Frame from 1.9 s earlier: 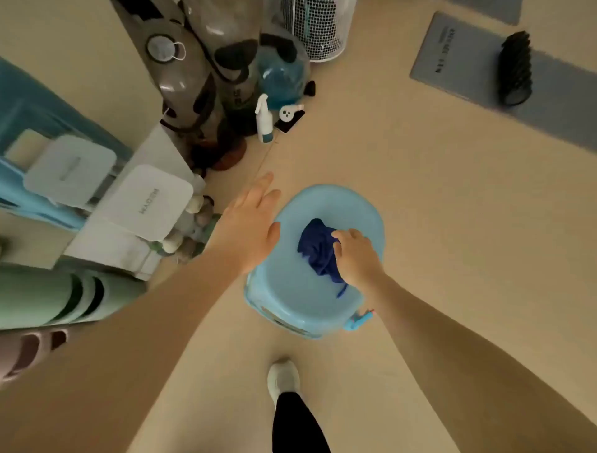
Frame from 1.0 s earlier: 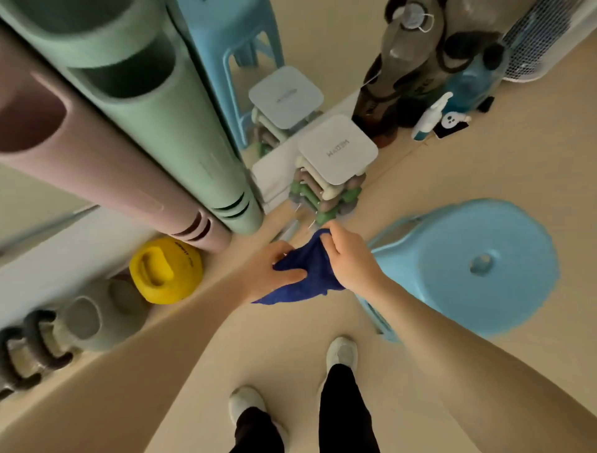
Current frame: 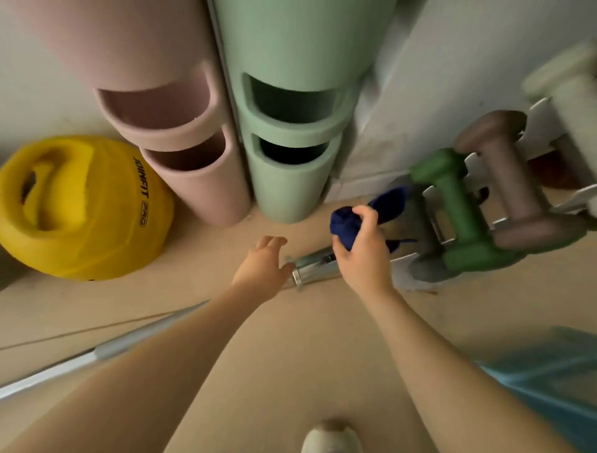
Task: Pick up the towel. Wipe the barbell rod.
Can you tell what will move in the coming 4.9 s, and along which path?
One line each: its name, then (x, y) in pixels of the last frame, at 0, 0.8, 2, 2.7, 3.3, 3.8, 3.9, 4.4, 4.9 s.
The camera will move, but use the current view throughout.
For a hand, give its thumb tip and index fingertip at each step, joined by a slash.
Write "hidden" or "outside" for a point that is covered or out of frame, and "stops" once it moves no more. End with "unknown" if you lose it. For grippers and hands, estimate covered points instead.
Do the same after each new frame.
dark blue towel: (359, 222) (349, 250) (356, 255) (328, 295) (346, 294) (354, 283) (353, 282) (355, 274) (344, 270)
silver barbell rod: (140, 334) (181, 319) (185, 337) (178, 356) (181, 345) (188, 328) (192, 323) (200, 310) (197, 300)
left hand: (291, 264)/(284, 238) (300, 280)/(283, 251) (317, 300)/(301, 256) (310, 308)/(302, 275) (309, 299)/(293, 263) (296, 277)/(295, 258) (306, 280)/(301, 259) (297, 278)/(294, 242) (298, 268)/(285, 237)
right hand: (328, 247)/(341, 220) (334, 267)/(323, 243) (368, 270)/(356, 251) (314, 312)/(303, 290) (355, 281)/(351, 253) (352, 275)/(358, 240) (342, 279)/(338, 242) (367, 264)/(383, 233) (356, 253)/(358, 254)

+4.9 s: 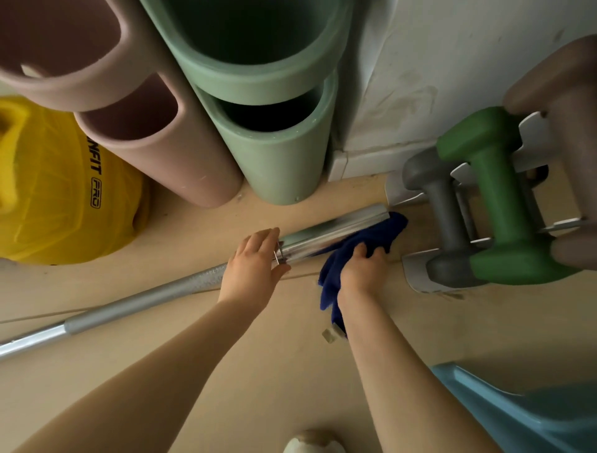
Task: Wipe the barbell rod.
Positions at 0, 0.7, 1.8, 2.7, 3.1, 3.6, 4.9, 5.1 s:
dark blue towel: (347, 263) (294, 282) (309, 243) (301, 277) (316, 270) (351, 279) (299, 295) (321, 287)
silver barbell rod: (173, 290) (166, 284) (124, 304) (124, 316) (148, 309) (179, 331) (157, 348) (158, 339)
left hand: (288, 260)/(276, 223) (279, 242)/(270, 215) (232, 271)/(218, 233) (257, 258)/(259, 235) (275, 261)/(274, 244) (289, 292)/(283, 271) (287, 298)/(286, 279) (285, 292)/(280, 271)
right hand: (361, 245)/(366, 246) (309, 245)/(314, 247) (288, 245)/(290, 225) (306, 254)/(307, 244) (324, 241)/(324, 232) (364, 252)/(372, 258) (324, 289)/(314, 272) (314, 303)/(305, 272)

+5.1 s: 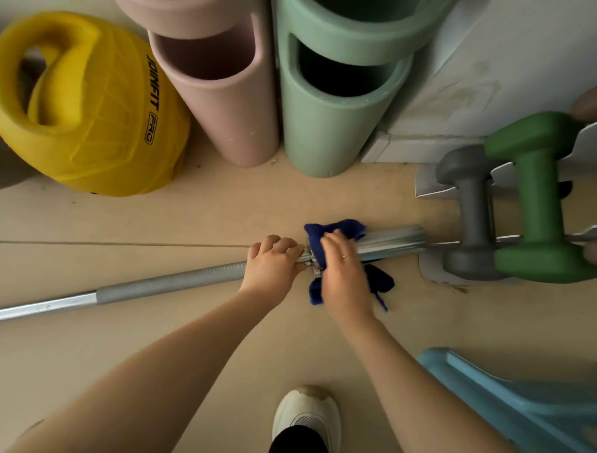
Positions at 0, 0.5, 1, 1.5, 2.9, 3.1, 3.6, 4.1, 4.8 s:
dark blue towel: (340, 260) (328, 257) (296, 263) (285, 257) (258, 254) (259, 257) (168, 264) (147, 267) (130, 240)
silver barbell rod: (182, 280) (148, 271) (110, 275) (88, 279) (89, 264) (85, 264) (69, 269) (57, 269) (59, 257)
left hand: (305, 259)/(302, 239) (268, 249)/(261, 219) (196, 263)/(194, 245) (190, 256)/(193, 243) (186, 238)/(196, 227) (187, 240)/(187, 216) (104, 261)/(101, 239) (103, 257)/(108, 247) (95, 247)/(108, 235)
right hand: (332, 273)/(328, 243) (288, 247)/(283, 225) (261, 258)/(238, 233) (258, 250)/(239, 224) (266, 231)/(261, 217) (243, 241)/(239, 220) (163, 245)/(166, 236) (152, 248)/(157, 238) (125, 231)/(140, 201)

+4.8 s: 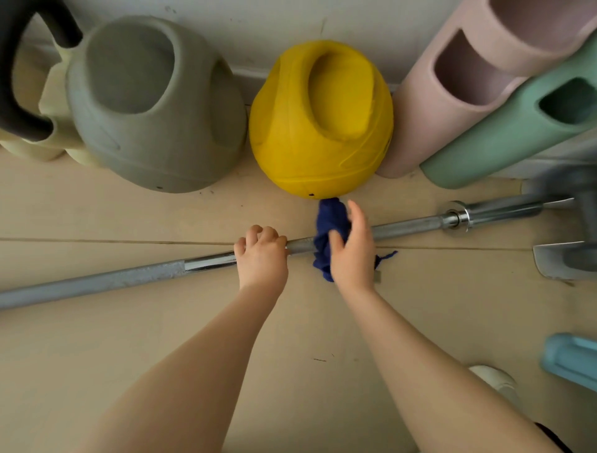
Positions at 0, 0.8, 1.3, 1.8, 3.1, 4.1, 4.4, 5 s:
dark blue towel: (329, 238) (326, 248) (347, 262) (397, 273) (387, 277) (317, 299) (321, 285) (335, 274)
silver barbell rod: (243, 257) (247, 270) (258, 288) (275, 298) (260, 298) (251, 296) (251, 285) (250, 262)
left hand: (283, 246)/(283, 236) (286, 264)/(280, 252) (316, 274)/(313, 247) (343, 282)/(342, 264) (320, 288)/(317, 259) (291, 285)/(292, 273) (282, 272)/(283, 260) (294, 274)/(292, 253)
right hand: (329, 229)/(339, 203) (301, 269)/(290, 262) (351, 300)/(346, 274) (419, 283)/(418, 274) (409, 273)/(402, 264) (324, 299)/(317, 275) (305, 287)/(300, 269) (359, 264)/(355, 253)

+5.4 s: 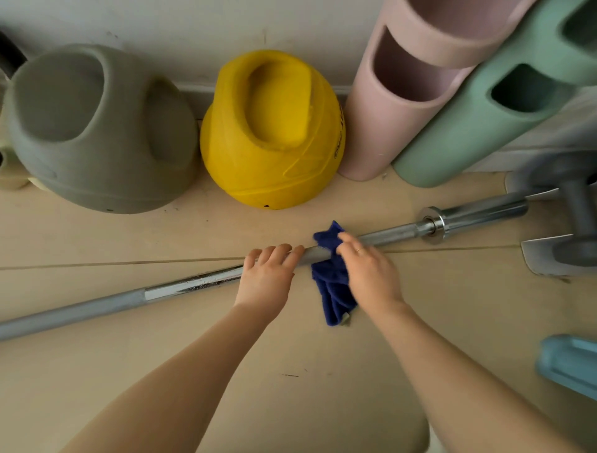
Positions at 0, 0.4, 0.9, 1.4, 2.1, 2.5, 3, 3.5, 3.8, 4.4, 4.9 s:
dark blue towel: (333, 276) (371, 260) (312, 264) (244, 295) (181, 308) (235, 306) (245, 304) (188, 317) (170, 313) (160, 313) (112, 328)
silver barbell rod: (224, 276) (227, 275) (223, 276) (197, 284) (184, 290) (185, 295) (200, 293) (188, 297) (193, 296) (187, 295) (186, 290)
left hand: (281, 292)/(292, 259) (274, 291)/(292, 266) (265, 258)/(272, 231) (127, 304)/(133, 275) (121, 296)/(126, 291) (117, 312)/(125, 299) (93, 341)/(120, 310) (104, 332)/(115, 279) (78, 338)/(85, 288) (69, 356)/(65, 339) (73, 356)/(63, 338)
right hand: (362, 261)/(354, 258) (399, 259)/(385, 235) (296, 271)/(291, 242) (252, 286)/(247, 264) (139, 319)/(140, 288) (247, 304)/(243, 268) (256, 286)/(246, 263) (203, 298)/(192, 282) (123, 318)/(119, 297) (123, 322)/(125, 307) (107, 294)/(112, 284)

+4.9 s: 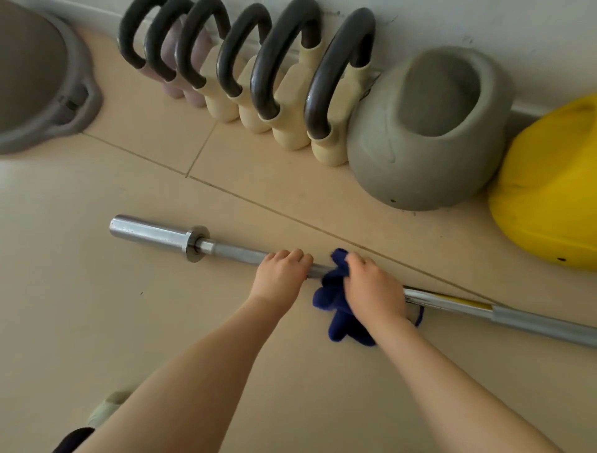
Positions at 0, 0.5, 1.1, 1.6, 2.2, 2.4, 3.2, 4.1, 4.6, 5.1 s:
dark blue towel: (342, 299) (331, 287) (294, 276) (275, 272) (183, 249) (194, 265) (223, 263) (279, 279) (335, 303) (332, 297)
silver barbell rod: (410, 296) (386, 281) (341, 276) (317, 273) (298, 268) (296, 268) (300, 267) (351, 281) (379, 286) (389, 284)
left hand: (296, 301)/(300, 285) (290, 253)/(298, 233) (201, 238)/(215, 221) (205, 258)/(213, 209) (205, 258)/(214, 217) (206, 259)/(215, 213) (207, 257)/(216, 214) (219, 271)/(236, 255) (225, 271)/(236, 261) (226, 274)/(235, 258)
right hand: (351, 268)/(351, 260) (347, 257)/(350, 252) (294, 253)/(298, 247) (254, 252)/(261, 244) (188, 247)/(187, 235) (209, 239)/(217, 224) (209, 249)/(216, 230) (294, 276)/(295, 257) (368, 295)/(367, 275) (350, 289)/(354, 274)

